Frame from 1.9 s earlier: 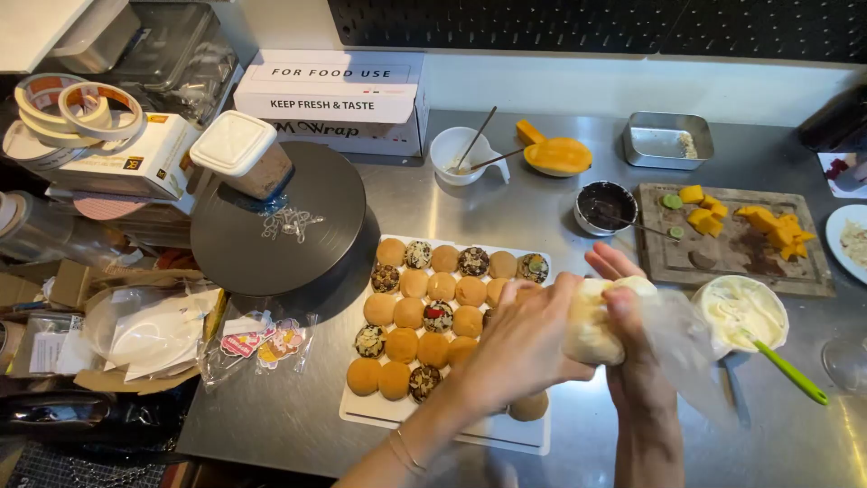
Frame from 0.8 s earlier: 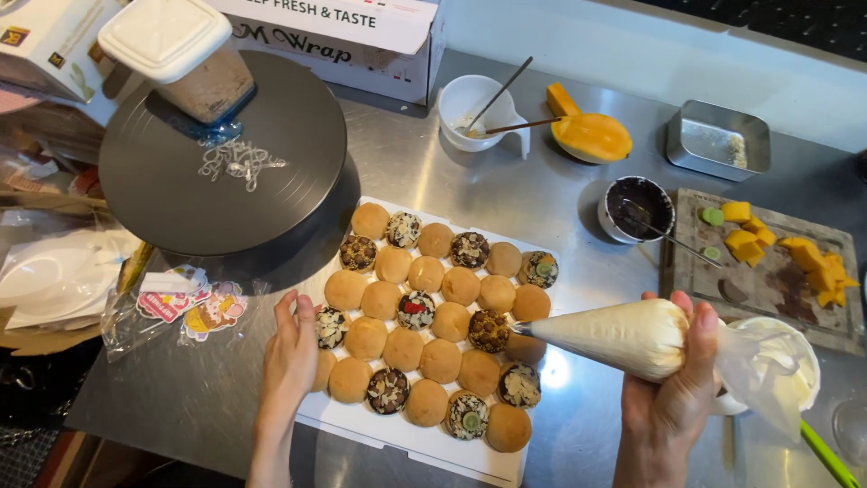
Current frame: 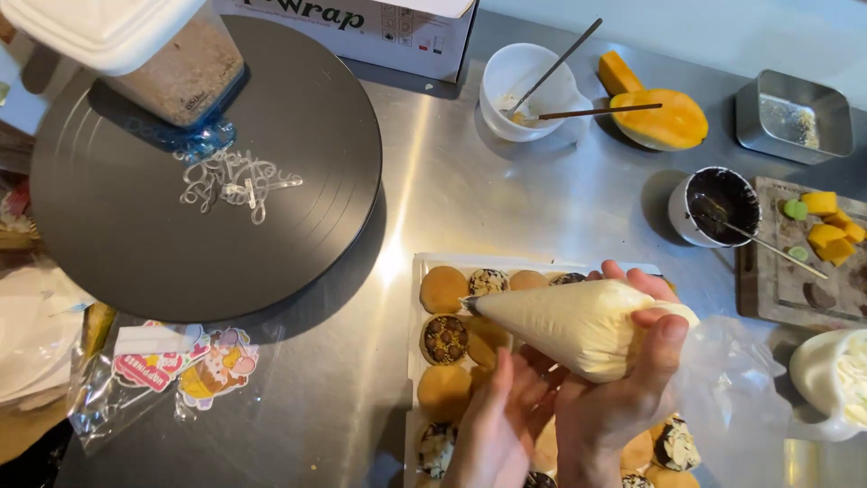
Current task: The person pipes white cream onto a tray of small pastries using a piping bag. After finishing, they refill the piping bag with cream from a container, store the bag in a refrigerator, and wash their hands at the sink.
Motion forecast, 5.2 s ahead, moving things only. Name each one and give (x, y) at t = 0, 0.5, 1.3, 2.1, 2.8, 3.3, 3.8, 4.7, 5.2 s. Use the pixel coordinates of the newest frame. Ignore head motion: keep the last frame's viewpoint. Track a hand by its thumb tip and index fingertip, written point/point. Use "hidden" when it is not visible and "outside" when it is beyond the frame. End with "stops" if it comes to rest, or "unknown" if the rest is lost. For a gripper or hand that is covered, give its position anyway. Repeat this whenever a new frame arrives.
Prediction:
piping bag of white cream: (585, 327) (556, 335) (547, 329) (536, 335) (540, 349) (551, 352) (552, 339) (680, 353) (641, 335)
left hand: (501, 353)/(538, 333) (501, 343)/(548, 324) (499, 331)/(545, 317) (485, 338)/(531, 324) (489, 353)/(534, 338) (503, 355)/(549, 343) (504, 341)/(555, 327) (626, 366)/(628, 354) (595, 351)/(625, 344)
right hand: (677, 326)/(635, 328) (601, 329)/(587, 341) (608, 334)/(586, 333) (599, 339)/(573, 341) (601, 349)/(577, 353) (627, 353)/(598, 359) (633, 341)/(600, 343) (792, 368)/(748, 357) (738, 343)/(694, 344)

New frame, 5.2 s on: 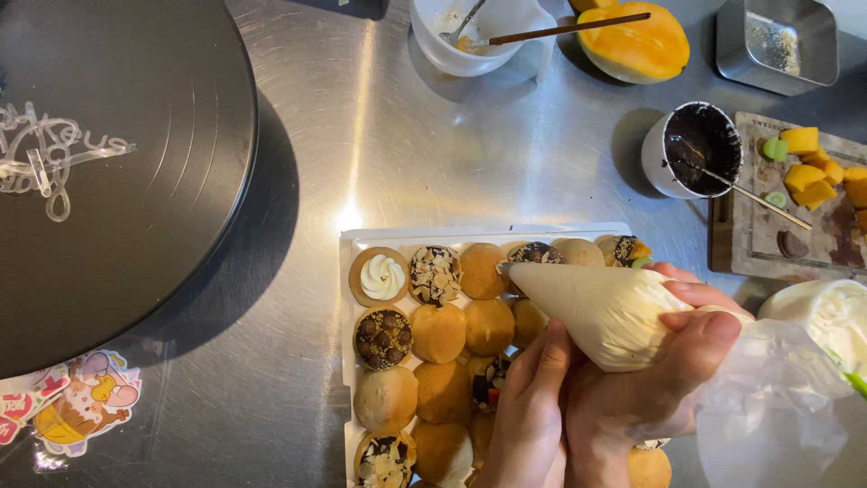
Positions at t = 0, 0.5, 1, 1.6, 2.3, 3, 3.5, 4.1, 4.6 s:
piping bag of white cream: (610, 313) (603, 308) (605, 324) (613, 332) (615, 299) (710, 313) (710, 306) (704, 306) (701, 321)
left hand: (558, 328)/(590, 316) (552, 321)/(588, 315) (550, 340)/(579, 325) (558, 349)/(588, 330) (556, 317)/(589, 306) (639, 320)/(667, 303) (641, 310)/(673, 300) (630, 313)/(661, 296) (625, 328)/(660, 315)
right hand: (732, 335)/(672, 328) (734, 336)/(669, 327) (730, 352)/(667, 344) (742, 358)/(679, 350) (763, 325)/(689, 320) outside/(784, 334) (862, 328)/(777, 323) outside/(778, 330) (861, 348)/(773, 342)

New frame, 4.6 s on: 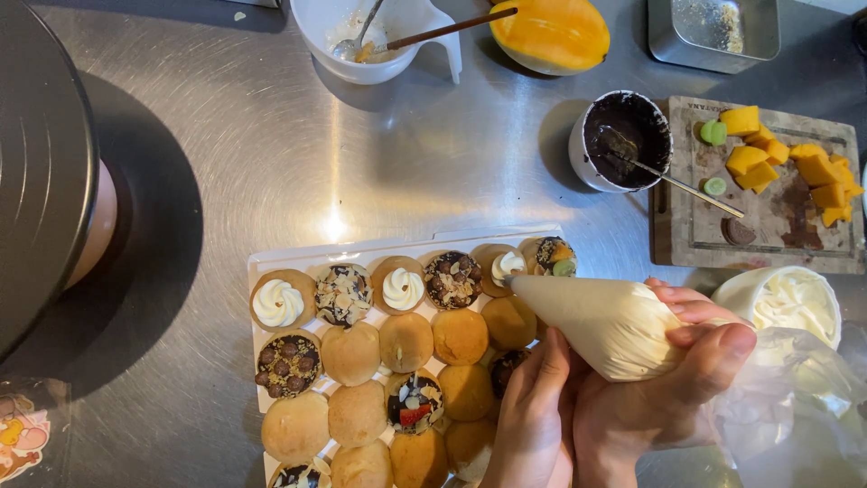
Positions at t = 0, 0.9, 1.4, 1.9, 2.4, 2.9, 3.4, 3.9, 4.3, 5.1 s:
piping bag of white cream: (618, 323) (633, 317) (634, 328) (471, 384) (470, 375) (460, 389) (468, 399) (469, 402) (471, 385) (522, 383)
left hand: (554, 331)/(594, 315) (575, 326)/(607, 307) (561, 353)/(585, 330) (428, 387)/(479, 355) (439, 374)/(482, 354) (425, 391)/(469, 356) (429, 398)/(473, 366) (443, 395)/(482, 376) (441, 387)/(483, 358) (481, 383)/(525, 358)
right hand: (747, 351)/(678, 344) (773, 341)/(700, 344) (830, 356)/(737, 337) (552, 440)/(515, 425) (543, 453)/(505, 414) (536, 467)/(496, 427) (525, 481)/(496, 446) (397, 428)/outside (517, 454)/(507, 426) (634, 441)/(574, 418)

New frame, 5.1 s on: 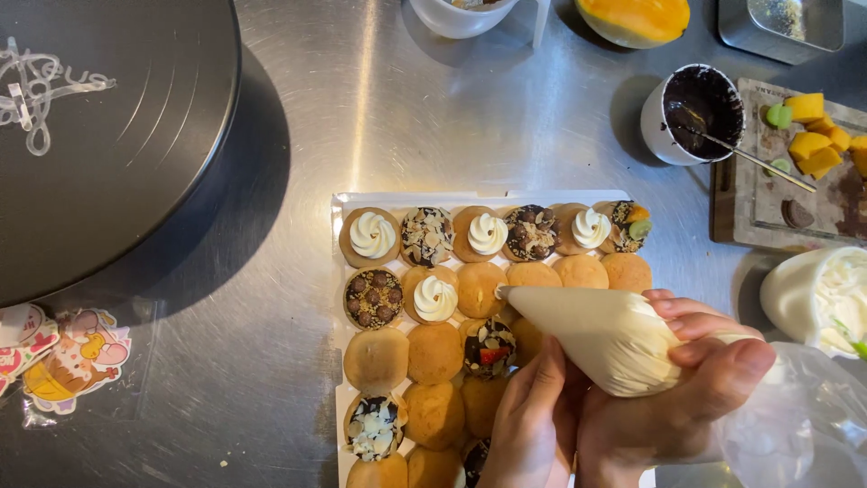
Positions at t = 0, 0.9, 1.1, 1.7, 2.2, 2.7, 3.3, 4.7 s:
piping bag of white cream: (610, 335) (598, 339) (599, 345) (611, 352) (619, 329) (661, 340) (659, 337) (666, 356)
left hand: (554, 340)/(595, 321) (542, 345)/(580, 320) (540, 351)/(576, 329) (553, 359)/(595, 331) (553, 334)/(587, 314) (599, 344)/(619, 324) (594, 341)/(624, 321) (599, 357)/(630, 335)
right hand: (767, 367)/(680, 359) (623, 334)/(744, 365) (751, 388)/(672, 368) (767, 392)/(687, 383) (787, 367)/(700, 358) (848, 384)/(745, 373) (849, 376)/(746, 366) (862, 398)/(761, 389)

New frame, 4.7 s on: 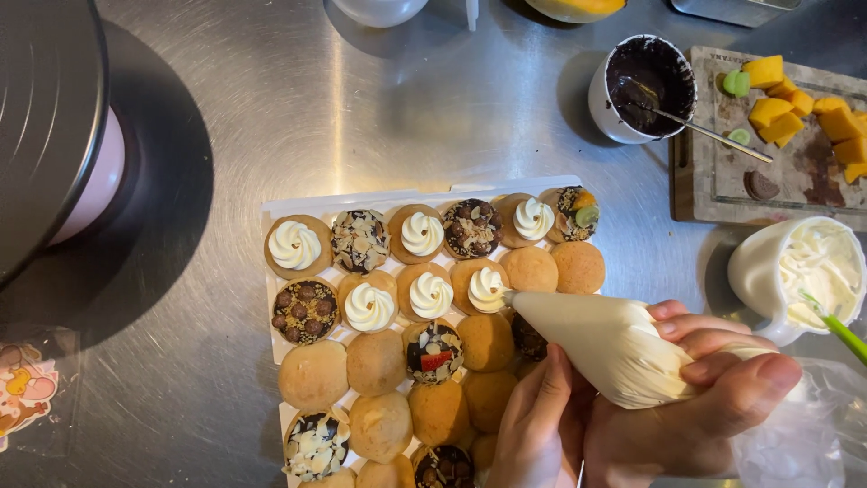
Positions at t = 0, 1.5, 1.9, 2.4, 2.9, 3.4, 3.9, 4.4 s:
piping bag of white cream: (616, 346) (653, 322) (647, 331) (644, 343) (664, 337) (722, 321) (700, 318) (693, 322)
left hand: (555, 350)/(590, 324) (592, 329)/(631, 313) (583, 339)/(608, 318) (586, 349)/(617, 321) (595, 342)/(615, 329) (650, 329)/(677, 314) (638, 322)/(672, 314) (623, 330)/(639, 314)
right hand: (794, 384)/(703, 377) (841, 366)/(739, 354) (840, 373)/(744, 366) (833, 411)/(750, 395) (863, 412)/(779, 396) outside/(825, 349) outside/(791, 347) outside/(785, 352)

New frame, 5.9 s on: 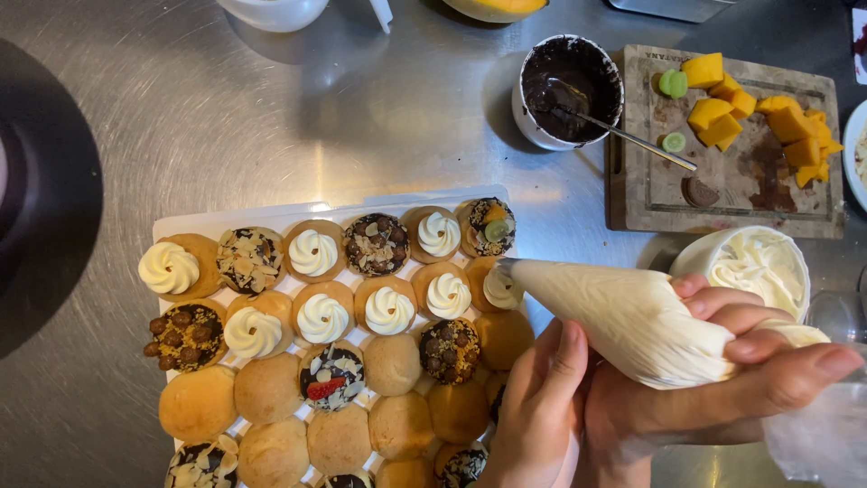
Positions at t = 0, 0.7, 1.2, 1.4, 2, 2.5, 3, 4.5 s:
piping bag of white cream: (637, 321) (353, 428) (335, 425) (328, 427) (294, 451) (314, 451) (331, 448) (363, 431)
left hand: (572, 329)/(614, 302) (304, 443)/(348, 367) (318, 421)/(370, 382) (316, 418)/(377, 377) (287, 439)/(351, 381) (309, 437)/(373, 389) (325, 438)/(380, 389) (355, 423)/(410, 380)
right hand: (842, 371)/(743, 352) (486, 469)/(427, 473) outside outside outside/(297, 482) outside outside outside/(397, 475)

